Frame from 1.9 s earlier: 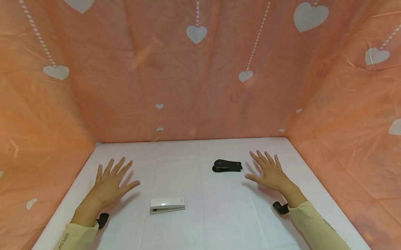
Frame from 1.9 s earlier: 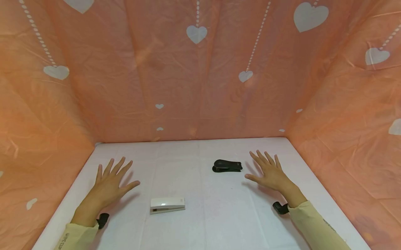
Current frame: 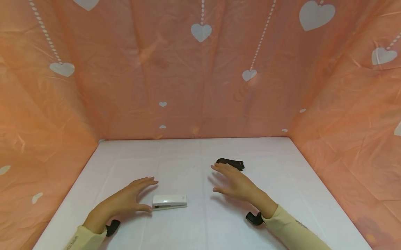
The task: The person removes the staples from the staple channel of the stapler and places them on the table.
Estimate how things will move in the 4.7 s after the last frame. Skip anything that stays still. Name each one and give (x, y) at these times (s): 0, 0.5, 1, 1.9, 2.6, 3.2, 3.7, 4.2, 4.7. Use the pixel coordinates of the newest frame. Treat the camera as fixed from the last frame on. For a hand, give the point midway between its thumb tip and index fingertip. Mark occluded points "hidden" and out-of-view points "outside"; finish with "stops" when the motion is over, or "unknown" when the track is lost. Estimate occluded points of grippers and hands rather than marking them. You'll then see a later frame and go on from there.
left hand: (153, 197) (154, 204) (154, 206) stops
right hand: (210, 179) (194, 187) (179, 194) (161, 202) (159, 204) (160, 204) (160, 203) (161, 202) (166, 198)

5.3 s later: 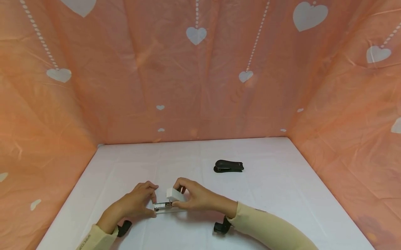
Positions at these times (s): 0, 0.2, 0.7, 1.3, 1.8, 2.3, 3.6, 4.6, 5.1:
white stapler: (171, 202) (173, 202) (176, 204) (181, 205) (183, 204) (182, 205) (180, 204) stops
right hand: (171, 200) (175, 199) (182, 197) (196, 198) (200, 201) (190, 199) (164, 209) (163, 206) (161, 206)

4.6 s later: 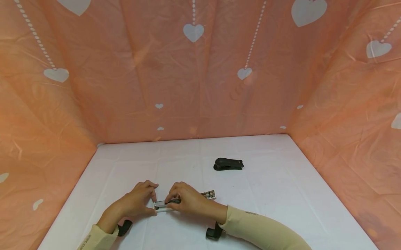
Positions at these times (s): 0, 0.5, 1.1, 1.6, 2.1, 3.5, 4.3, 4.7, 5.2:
silver strip of staples: (160, 203) (161, 203) (161, 203) (165, 203) (169, 211) (173, 220) stops
right hand: (163, 205) (161, 205) (160, 203) (165, 203) (169, 212) (175, 220) (177, 212) (189, 194) (209, 172)

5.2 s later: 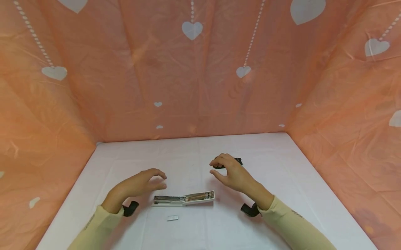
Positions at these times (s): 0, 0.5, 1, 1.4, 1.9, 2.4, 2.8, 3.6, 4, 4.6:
left hand: (164, 184) (185, 166) (203, 164) (209, 164) (212, 165) stops
right hand: (208, 171) (219, 160) (221, 157) (221, 159) (220, 161) (219, 162) (219, 162) (221, 158) (224, 156) (232, 153)

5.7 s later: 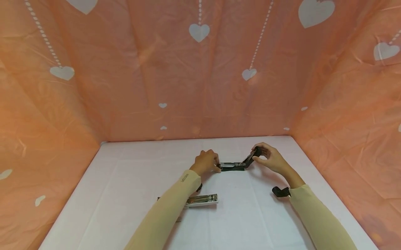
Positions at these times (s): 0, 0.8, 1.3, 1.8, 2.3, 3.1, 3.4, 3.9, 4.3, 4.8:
right hand: (251, 154) (256, 159) (246, 155) (231, 161) (225, 167) (223, 166) (222, 166) (221, 165) (222, 163) (226, 167)

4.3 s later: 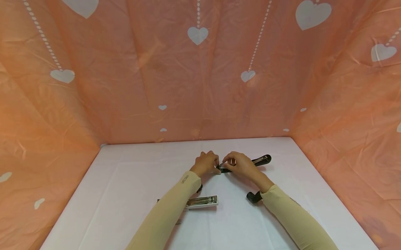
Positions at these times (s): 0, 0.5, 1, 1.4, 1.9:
silver strip of staples: (222, 165) (226, 167) (228, 174) (228, 177) (229, 177)
right hand: (222, 165) (226, 168) (227, 175) stops

